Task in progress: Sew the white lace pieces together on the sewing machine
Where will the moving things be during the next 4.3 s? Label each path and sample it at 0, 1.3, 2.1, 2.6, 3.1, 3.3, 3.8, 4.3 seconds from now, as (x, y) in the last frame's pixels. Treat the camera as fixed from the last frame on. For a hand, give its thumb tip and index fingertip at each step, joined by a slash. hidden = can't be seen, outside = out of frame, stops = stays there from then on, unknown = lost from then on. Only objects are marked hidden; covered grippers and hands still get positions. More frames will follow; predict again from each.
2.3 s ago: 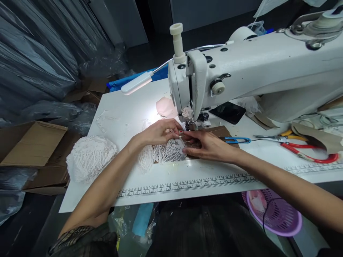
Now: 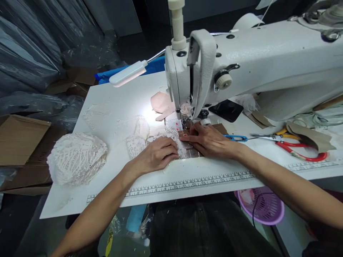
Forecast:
white lace piece: (169, 141) (169, 141) (171, 141) (167, 142) (173, 140) (173, 139) (173, 132) (173, 128)
left hand: (178, 156)/(178, 157) (178, 153)/(178, 155) (179, 150)/(178, 150) (164, 134)/(166, 130) (183, 149)/(183, 137) (182, 146)/(181, 134) (179, 139)/(182, 129) (180, 138)/(183, 127)
right hand: (190, 143)/(180, 140) (193, 144)/(182, 141) (195, 156)/(181, 150) (193, 154)/(181, 150) (193, 153)/(180, 148) (193, 150)/(181, 146) (194, 145)/(182, 141) (194, 144)/(183, 139)

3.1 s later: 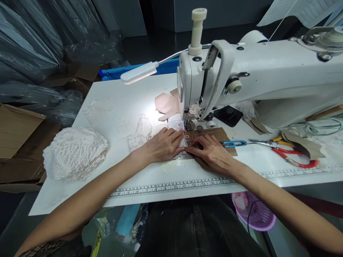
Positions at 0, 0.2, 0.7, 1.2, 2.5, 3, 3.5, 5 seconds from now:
white lace piece: (175, 140) (175, 139) (175, 132) (176, 129) (174, 130) (174, 128) stops
left hand: (185, 150)/(185, 138) (183, 147)/(183, 135) (181, 139)/(184, 130) (182, 138)/(185, 128) (181, 138)/(186, 130) (181, 139)/(185, 130) (181, 140)/(186, 131) (182, 137)/(188, 133)
right hand: (194, 154)/(182, 149) (194, 152)/(183, 146) (196, 146)/(184, 142) stops

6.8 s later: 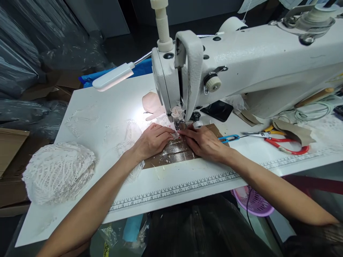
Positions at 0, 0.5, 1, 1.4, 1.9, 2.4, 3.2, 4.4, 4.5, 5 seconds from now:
white lace piece: (163, 124) (163, 125) (161, 125) (161, 125) (161, 125) (161, 124) (160, 120) (142, 125) (141, 127) (138, 131)
blue thread snips: (228, 138) (228, 138) (228, 138) (228, 138) (228, 138) (228, 138) (228, 138) (228, 138) (228, 138) (212, 145)
left hand: (173, 138)/(173, 139) (174, 141)/(176, 140) (172, 143)/(177, 141) (172, 143)/(176, 141) (172, 143)/(176, 141) (172, 139)/(175, 136) (173, 136)/(175, 130) (168, 132)/(164, 125) (167, 135)/(160, 129) (156, 137)/(157, 142)
right hand: (186, 138)/(178, 133) (187, 141)/(177, 135) (186, 143)/(177, 139) (188, 144)/(177, 139) (185, 145)/(176, 139) (187, 142)/(177, 136) (188, 137)/(182, 136) (211, 142)/(206, 132) (213, 148)/(208, 136) (209, 148)/(211, 149)

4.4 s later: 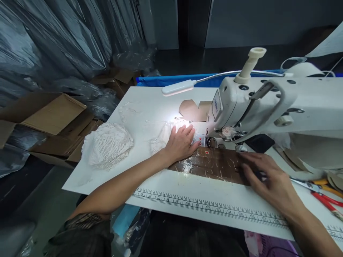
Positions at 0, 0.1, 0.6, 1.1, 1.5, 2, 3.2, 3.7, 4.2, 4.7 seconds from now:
white lace piece: (178, 128) (177, 130) (174, 132) (173, 137) (184, 159) (198, 175) (192, 172) (188, 169) (192, 215) (219, 197)
blue thread snips: (257, 172) (257, 172) (247, 173) (207, 151) (216, 152) (221, 156) (203, 160) (239, 168) (242, 173) (242, 173)
left hand: (200, 143)/(196, 134) (198, 145)/(192, 137) (188, 143)/(186, 148) (188, 151)/(187, 152) (205, 184)/(206, 177) (203, 163)/(197, 148) (199, 161)/(194, 146) (197, 160)/(196, 148) (196, 203)/(195, 181) (204, 202)/(195, 172)
right hand: (245, 169)/(240, 156) (245, 176)/(241, 161) (242, 174)/(244, 175) (206, 156)/(204, 145) (214, 155)/(212, 145) (211, 157)/(213, 158) (206, 159)/(203, 172) (228, 175)/(230, 161) (196, 208)/(188, 194) unknown

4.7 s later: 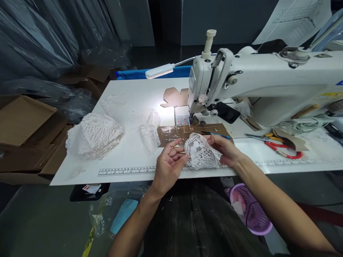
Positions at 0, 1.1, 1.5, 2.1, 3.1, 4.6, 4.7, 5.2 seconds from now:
white lace piece: (201, 152) (195, 148) (196, 158) (196, 158) (196, 158) (163, 150) (156, 152) (161, 148)
white lace piece: (149, 138) (150, 139) (150, 154) (150, 154) (154, 152) (155, 154) (149, 158) (152, 155)
left hand: (190, 157)/(181, 141) (162, 141)/(162, 133) (151, 151)/(145, 145) (150, 143)/(144, 138) (162, 142)/(159, 132) (168, 131)/(171, 140) (170, 131)/(172, 140) (171, 130)/(170, 136)

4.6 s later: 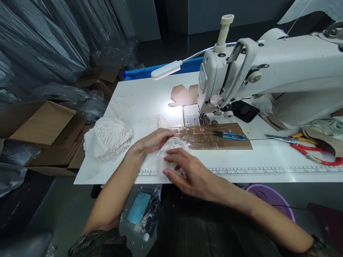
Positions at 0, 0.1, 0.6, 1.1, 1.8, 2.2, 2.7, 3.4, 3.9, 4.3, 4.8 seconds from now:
white lace piece: (173, 156) (166, 159) (171, 153) (169, 154) (174, 150) (187, 183) (190, 229) (192, 209) (190, 219) (193, 211) (195, 207)
white lace piece: (165, 156) (159, 160) (163, 157) (163, 157) (168, 153) (181, 178) (186, 227) (187, 215) (187, 217) (189, 212) (187, 208)
left hand: (178, 135)/(181, 143) (180, 134)/(182, 143) (181, 134)/(180, 139) (181, 144)/(177, 141) (173, 134)/(180, 140) (188, 179)/(187, 169) (192, 228)/(197, 227) (183, 223)/(182, 215) (186, 207)/(178, 201) (184, 208)/(185, 208) (189, 212)/(188, 213)
right hand: (171, 168)/(168, 164) (175, 170)/(170, 168) (183, 157)/(187, 146) (181, 157)/(184, 152) (185, 156)/(180, 155) (187, 175)/(184, 177) (200, 228)/(197, 228) (197, 222)/(191, 223) (198, 221)/(194, 221) (195, 210)/(195, 210) (197, 210)/(195, 210)

